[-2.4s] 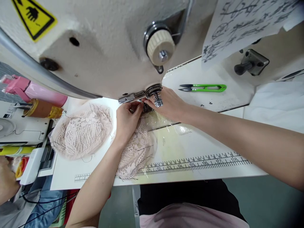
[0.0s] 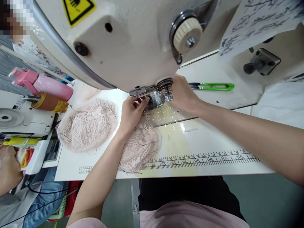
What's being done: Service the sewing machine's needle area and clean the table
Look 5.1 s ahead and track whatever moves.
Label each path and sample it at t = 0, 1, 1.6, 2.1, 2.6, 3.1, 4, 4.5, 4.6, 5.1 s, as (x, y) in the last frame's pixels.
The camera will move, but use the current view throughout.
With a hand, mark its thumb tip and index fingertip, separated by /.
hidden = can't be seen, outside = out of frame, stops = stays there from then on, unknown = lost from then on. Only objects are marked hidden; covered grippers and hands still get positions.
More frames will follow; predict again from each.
right hand: (166, 86)/(161, 91) (151, 96)/(157, 95) (151, 97)/(154, 92) (150, 95)/(158, 93) (152, 95)/(158, 96) (148, 96)/(155, 95) (145, 96)/(155, 98) (147, 95)/(161, 96) (153, 93)/(161, 93) (152, 97)/(153, 94)

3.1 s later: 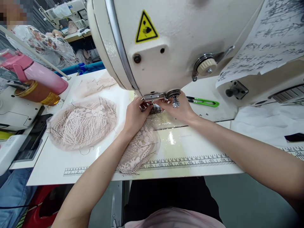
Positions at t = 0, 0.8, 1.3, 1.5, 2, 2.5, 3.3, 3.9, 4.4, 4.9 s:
left hand: (149, 106)/(149, 106) (150, 103)/(150, 105) (148, 104)/(148, 106) (148, 105)/(148, 106) (148, 105)/(149, 106) (149, 105)/(149, 106) (147, 105)/(149, 106) (152, 109)/(152, 111) (151, 113)/(152, 108) (150, 109)/(151, 111)
right hand: (153, 101)/(159, 101) (152, 100)/(159, 104) (154, 100)/(165, 103) (158, 99)/(165, 100) (155, 103)/(156, 100) (160, 101)/(163, 104) (166, 95)/(169, 98) (157, 95)/(164, 97) (152, 108)/(156, 109) (154, 108)/(155, 110)

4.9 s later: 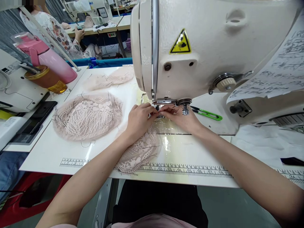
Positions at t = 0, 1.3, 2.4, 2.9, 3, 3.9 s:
left hand: (157, 112)/(157, 115) (148, 109)/(151, 109) (152, 109)/(153, 112) (151, 118)/(153, 120) (152, 121)/(153, 123) (156, 113)/(155, 115)
right hand: (161, 112)/(161, 114) (161, 107)/(162, 109) (161, 109)/(162, 112) (159, 113)/(157, 110) (159, 115)/(156, 115) (157, 112)/(155, 111)

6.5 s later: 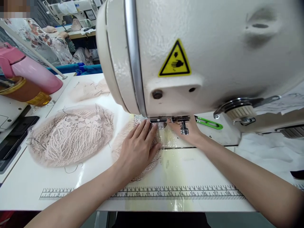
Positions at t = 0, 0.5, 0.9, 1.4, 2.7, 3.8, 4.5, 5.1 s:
pale pink lace bra cup piece: (136, 148) (135, 148) (135, 149) (135, 149) (140, 151) (143, 140) (139, 133) (138, 132)
left hand: (160, 142)/(156, 124) (160, 142)/(155, 124) (160, 142)/(155, 125) (160, 143)/(155, 125) (155, 147)/(154, 133) (144, 158)/(146, 145) (145, 147)/(144, 153) (148, 150)/(148, 147)

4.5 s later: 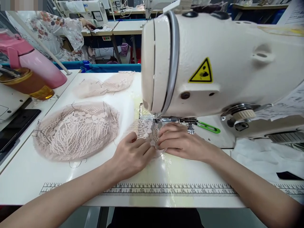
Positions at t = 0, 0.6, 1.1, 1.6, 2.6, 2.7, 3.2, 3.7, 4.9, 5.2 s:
left hand: (151, 145)/(150, 150) (153, 148)/(153, 146) (154, 147)/(153, 147) (152, 147)/(154, 145) (153, 144)/(157, 141) (153, 144)/(157, 141) (159, 154)/(154, 145) (148, 116)/(147, 121) (156, 124)/(155, 125) (152, 121)/(152, 123)
right hand: (162, 148)/(161, 150) (160, 148)/(156, 148) (161, 145)/(158, 148) (164, 142)/(161, 145) (167, 137)/(161, 140) (166, 137)/(161, 140) (164, 141)/(158, 144) (159, 155)/(155, 154) (169, 126)/(166, 130) (171, 123)/(171, 129)

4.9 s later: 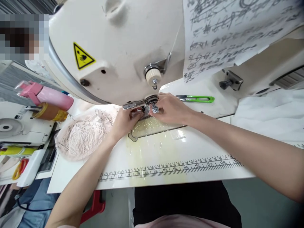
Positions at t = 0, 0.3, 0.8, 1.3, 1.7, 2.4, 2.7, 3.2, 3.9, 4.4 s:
pale pink lace bra cup piece: hidden hidden (138, 112) (133, 122) (134, 116) (132, 114) (134, 115) (134, 116) (133, 118) (133, 120)
right hand: (153, 112)/(152, 117) (155, 108)/(157, 114) (156, 109)/(155, 115) (157, 108)/(154, 114) (155, 108)/(153, 113) (157, 108)/(151, 112) (158, 106)/(152, 110) (157, 107)/(154, 112) (160, 107)/(156, 112) (157, 107)/(151, 109)

